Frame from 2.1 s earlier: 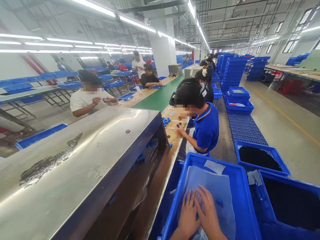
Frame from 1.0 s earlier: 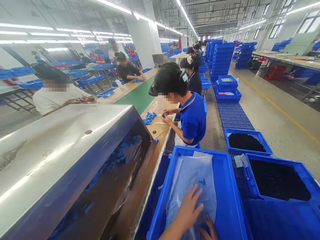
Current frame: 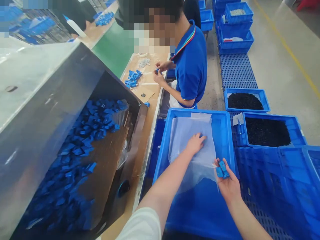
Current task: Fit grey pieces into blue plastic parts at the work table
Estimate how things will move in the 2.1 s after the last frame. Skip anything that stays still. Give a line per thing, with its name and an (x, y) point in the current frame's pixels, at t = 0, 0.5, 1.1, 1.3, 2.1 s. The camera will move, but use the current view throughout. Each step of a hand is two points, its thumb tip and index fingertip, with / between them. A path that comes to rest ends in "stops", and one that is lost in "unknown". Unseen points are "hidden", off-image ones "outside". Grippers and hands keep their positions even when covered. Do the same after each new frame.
white mesh liner sheet: (193, 151) (193, 151) (196, 157) (198, 162) (202, 159)
handful of blue plastic parts: (222, 170) (222, 172) (197, 181) (194, 172) hidden
left hand: (203, 142)/(205, 139) (171, 150)/(174, 152) (173, 175)/(176, 170) (168, 184)/(171, 181) (173, 187)/(173, 187)
right hand: (225, 166)/(223, 160) (225, 167)/(223, 162) (194, 182)/(193, 177) (188, 172)/(189, 168) (166, 176)/(165, 168)

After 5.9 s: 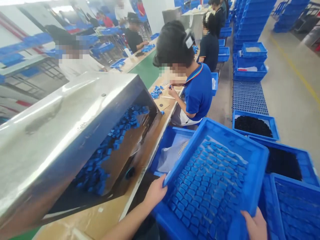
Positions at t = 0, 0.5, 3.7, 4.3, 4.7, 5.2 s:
blue tray of blue plastic parts: (211, 187) (189, 173) (195, 167) stops
left hand: (165, 188)/(168, 185) (153, 182)/(156, 174) unknown
right hand: (239, 204)/(240, 196) (215, 171)/(219, 164) (163, 153)/(166, 147) (190, 190)/(191, 178) (188, 192)/(188, 175) (188, 184)/(188, 173)

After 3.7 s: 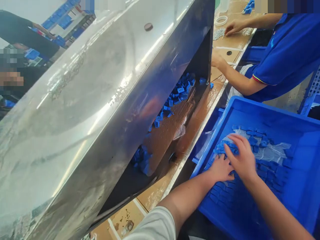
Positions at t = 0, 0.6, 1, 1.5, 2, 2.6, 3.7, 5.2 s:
handful of blue plastic parts: hidden hidden (233, 172) (232, 168) (219, 135) hidden hidden hidden
right hand: (224, 147)/(226, 138) (241, 193)/(243, 178) (238, 193)/(240, 175) (238, 184)/(239, 171) (234, 183)/(234, 170) (232, 184)/(229, 170) (195, 86)/(198, 82) (218, 153)/(219, 148)

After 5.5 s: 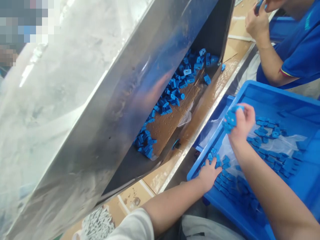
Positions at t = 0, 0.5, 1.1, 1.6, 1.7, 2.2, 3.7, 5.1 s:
handful of blue plastic parts: (214, 159) (214, 158) (166, 100) hidden hidden hidden hidden hidden
handful of blue plastic parts: hidden hidden hidden hidden hidden (267, 161) (253, 104) hidden
left hand: (214, 182)/(220, 170) (213, 180)/(219, 172) (172, 100)/(166, 95) (243, 167)/(248, 159) (249, 170)/(259, 158) (251, 155)/(255, 148) (200, 41)/(190, 34) (231, 169)/(230, 161)
right hand: (235, 110)/(233, 107) (209, 103)/(208, 92) (258, 175)/(262, 159) (263, 170)/(262, 159) (265, 168)/(268, 157) (261, 165)/(263, 150) (245, 109)/(247, 97) (256, 134)/(257, 130)

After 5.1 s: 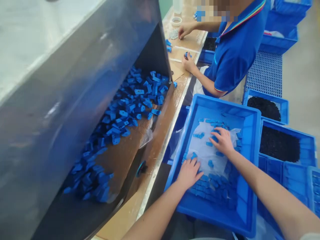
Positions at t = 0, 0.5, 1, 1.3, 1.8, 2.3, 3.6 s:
handful of blue plastic parts: hidden hidden hidden hidden hidden (208, 125) (199, 126)
handful of blue plastic parts: hidden hidden hidden hidden (221, 121) (220, 130) (220, 131)
left hand: (202, 172)/(200, 164) (211, 129)/(216, 120) (216, 130)/(219, 121) (215, 128)/(216, 121) (215, 118)/(213, 115) (212, 129)/(210, 124) (200, 121)/(195, 118)
right hand: (212, 134)/(212, 131) (219, 127)/(221, 120) (221, 118)/(218, 116) (233, 118)/(231, 116) (218, 123)/(219, 117) (217, 130)/(220, 125) (217, 132)/(216, 125)

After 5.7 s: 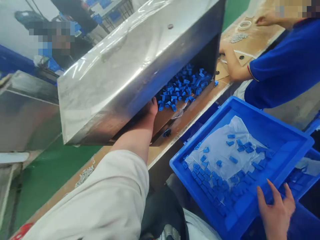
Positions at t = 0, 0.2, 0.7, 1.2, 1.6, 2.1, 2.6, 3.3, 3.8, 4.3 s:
handful of blue plastic parts: hidden hidden hidden hidden hidden hidden hidden (209, 184) (214, 187) (216, 189)

